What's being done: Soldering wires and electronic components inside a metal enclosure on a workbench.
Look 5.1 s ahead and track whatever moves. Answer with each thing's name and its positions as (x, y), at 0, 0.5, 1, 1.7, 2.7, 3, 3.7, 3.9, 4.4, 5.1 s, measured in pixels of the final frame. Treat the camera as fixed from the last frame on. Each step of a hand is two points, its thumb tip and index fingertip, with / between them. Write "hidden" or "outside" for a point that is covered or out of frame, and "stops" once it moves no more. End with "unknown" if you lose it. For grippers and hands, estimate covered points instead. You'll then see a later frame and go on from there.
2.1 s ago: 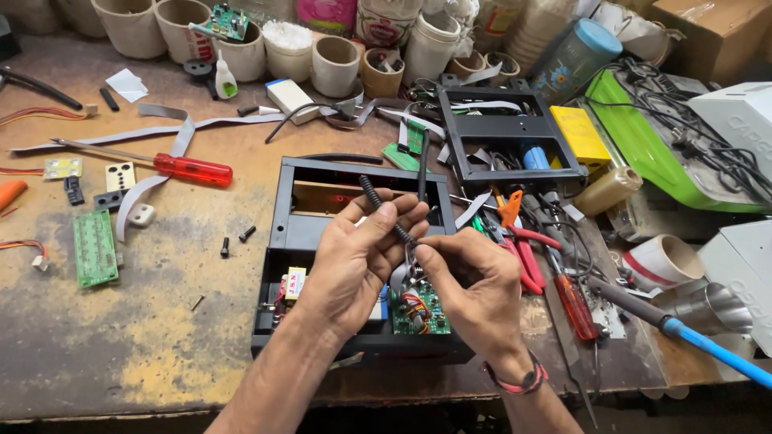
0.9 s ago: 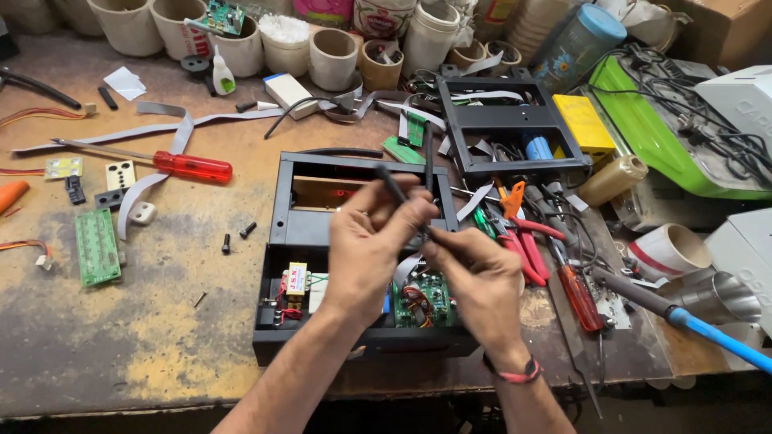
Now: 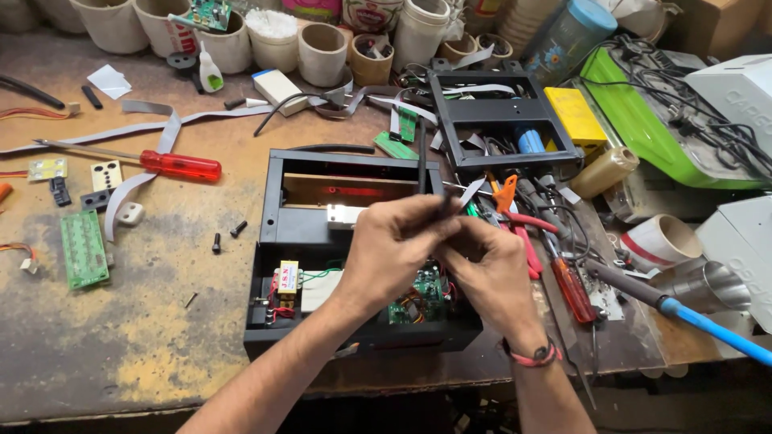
short black corrugated sleeve: (442, 212) hidden hidden (407, 241) hidden hidden hidden hidden (425, 210) hidden
long black corrugated conduit: (422, 157) (422, 157) (422, 157) (422, 157) (422, 157) (422, 157) (437, 145) (383, 130) (181, 244) (181, 244)
black load cell cable with thin wire ends: hidden (461, 242) (449, 245) (432, 247) hidden hidden hidden hidden (462, 199) (472, 226)
left hand: (450, 221)/(455, 198) (427, 247)/(456, 202) (413, 260)/(396, 248) (399, 245)/(409, 227) (422, 261)/(440, 220) (429, 269)/(437, 250) (432, 235)/(443, 212) (433, 236)/(443, 213) (427, 212)/(443, 187) (210, 374)/(188, 405)
right hand: (438, 245)/(437, 226) (481, 236)/(464, 228) (469, 264)/(466, 245) (445, 253)/(448, 242) (450, 265)/(451, 255) (445, 232)/(439, 210) (424, 230)/(428, 177) (418, 238)/(410, 188) (494, 179)/(477, 173) (521, 201)/(509, 193)

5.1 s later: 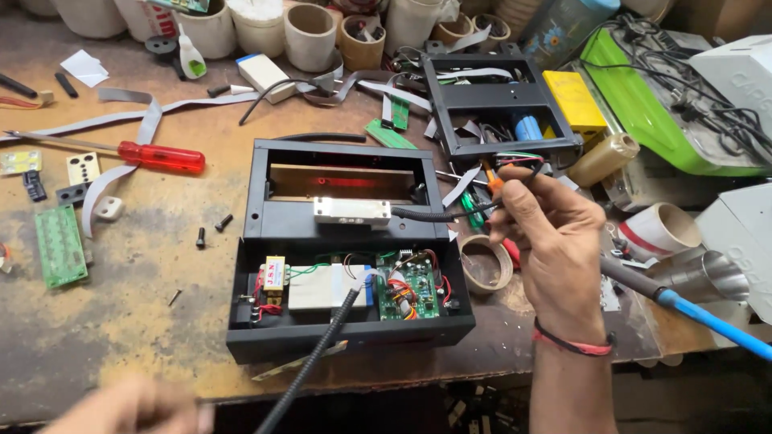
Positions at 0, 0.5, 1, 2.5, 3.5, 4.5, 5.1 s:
short black corrugated sleeve: hidden hidden (456, 213) hidden (436, 205) (437, 220) (435, 203)
black load cell cable with thin wire ends: (464, 212) (435, 229) (484, 207) (448, 213) (444, 210) (452, 227) (446, 204)
left hand: (195, 367)/(175, 399) (294, 416)/(318, 395) (467, 234)/(479, 203) (450, 211)/(449, 223) (437, 218)/(441, 189) (440, 228)/(458, 213) (435, 209)/(450, 195)
right hand: (516, 185)/(504, 178) (510, 220)/(501, 203) (531, 196)/(535, 193) (453, 217)/(449, 211) (450, 216)/(450, 192) (450, 243)/(467, 190) (447, 209)/(457, 192)

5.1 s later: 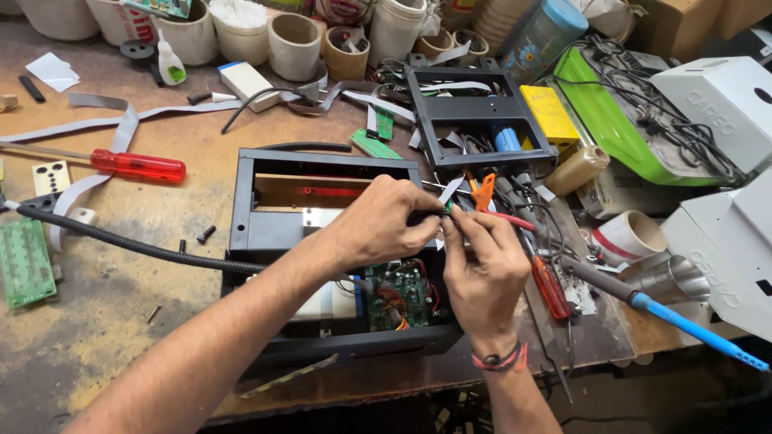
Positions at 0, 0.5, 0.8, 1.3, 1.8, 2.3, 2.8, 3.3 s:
short black corrugated sleeve: (432, 215) (428, 207) (428, 201) (426, 209) (414, 217) (402, 226) (389, 235) (390, 255)
black load cell cable with thin wire ends: (444, 216) (442, 206) (443, 200) (441, 205) (439, 189) (454, 208) (457, 299) (400, 291)
left hand: (433, 221)/(445, 207) (444, 215)/(452, 190) (439, 210)/(447, 195) (440, 217)/(451, 192) (443, 212)/(433, 216) (442, 234)/(446, 211) (453, 309)/(477, 293) (433, 329)/(437, 319)
right hand: (445, 221)/(456, 204) (456, 207)/(447, 203) (454, 199)/(445, 199) (452, 179)/(447, 182) (447, 167)/(443, 166) (487, 203)/(480, 197) (492, 317)/(485, 307) (446, 335)/(448, 302)

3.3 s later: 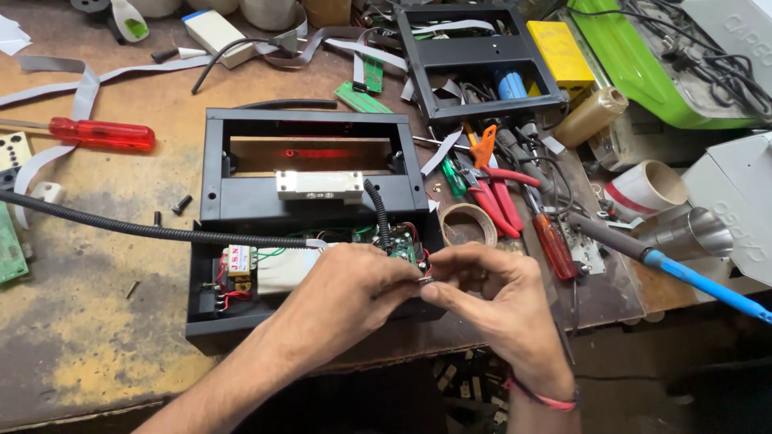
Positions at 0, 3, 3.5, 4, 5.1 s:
short black corrugated sleeve: (380, 213) (400, 199) stops
black load cell cable with thin wire ends: (393, 251) (445, 227) (445, 227) (445, 227) (424, 252)
thin piece of solder wire: hidden hidden hidden (380, 384) (429, 287)

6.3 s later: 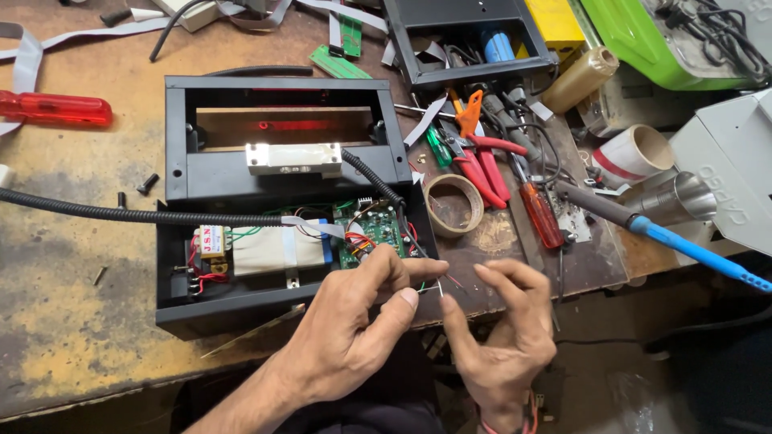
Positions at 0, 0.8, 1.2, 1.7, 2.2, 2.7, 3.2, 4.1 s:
black load cell cable with thin wire ends: (407, 229) (406, 228) (407, 224) (411, 222) (411, 221) (411, 219) (414, 221) (422, 215)
blue-handled soldering iron: (645, 227) (645, 227) (645, 227) (645, 227) (645, 227) (645, 227) (645, 227) (659, 344)
thin piece of solder wire: (423, 289) (420, 290) (427, 289) (436, 275) (440, 275) (444, 274) (440, 275) (448, 273)
left hand: (409, 292)/(391, 299) (402, 293)/(387, 297) (411, 293)/(393, 297) (424, 280)/(414, 287) (431, 289)/(421, 283) (439, 285)/(428, 270) (436, 283)/(413, 285) (438, 285)/(457, 238)
right hand: (450, 288)/(474, 272) (439, 281)/(453, 269) (449, 272)/(459, 260) (428, 284)/(447, 273) (433, 289)/(444, 274) (442, 292)/(468, 277) (554, 291)/(570, 295) (721, 350)/(696, 368)

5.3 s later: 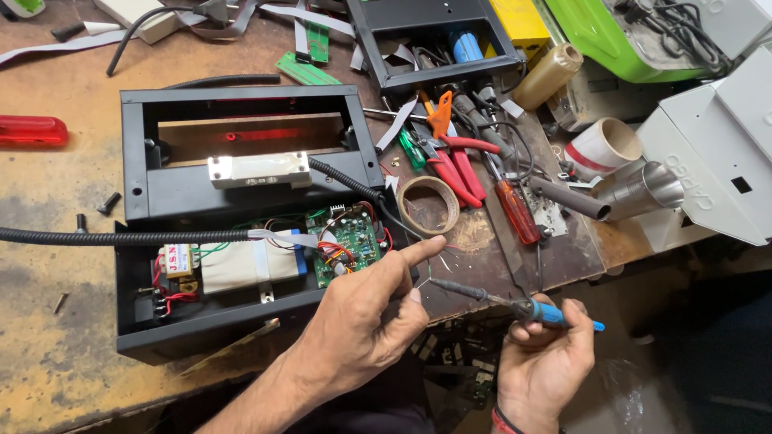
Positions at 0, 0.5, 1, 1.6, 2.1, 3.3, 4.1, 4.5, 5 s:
black load cell cable with thin wire ends: (397, 222) (398, 223) (396, 222) (392, 228) (388, 229) (381, 231) (378, 231) (372, 233) (372, 240)
blue-handled soldering iron: (540, 312) (544, 312) (541, 308) (545, 314) (541, 311) (536, 306) (533, 309) (558, 321) (521, 311)
thin piece of solder wire: (422, 283) (424, 284) (421, 285) (423, 297) (423, 293) (414, 295) (413, 300) (403, 315) (391, 310)
left hand: (415, 296)/(435, 239) (416, 296)/(435, 240) (417, 296)/(435, 245) (414, 307)/(424, 265) (416, 304)/(423, 258) (411, 309)/(389, 309) (412, 312)/(389, 313) (405, 328)/(381, 329) (391, 323)/(366, 326)
right hand: (573, 303)/(569, 307) (576, 303)/(571, 306) (574, 298)/(571, 302) (579, 305)/(576, 309) (576, 300)/(571, 304) (569, 296)/(566, 299) (567, 297)/(563, 302) (586, 313)/(575, 312) (556, 297)/(554, 299)

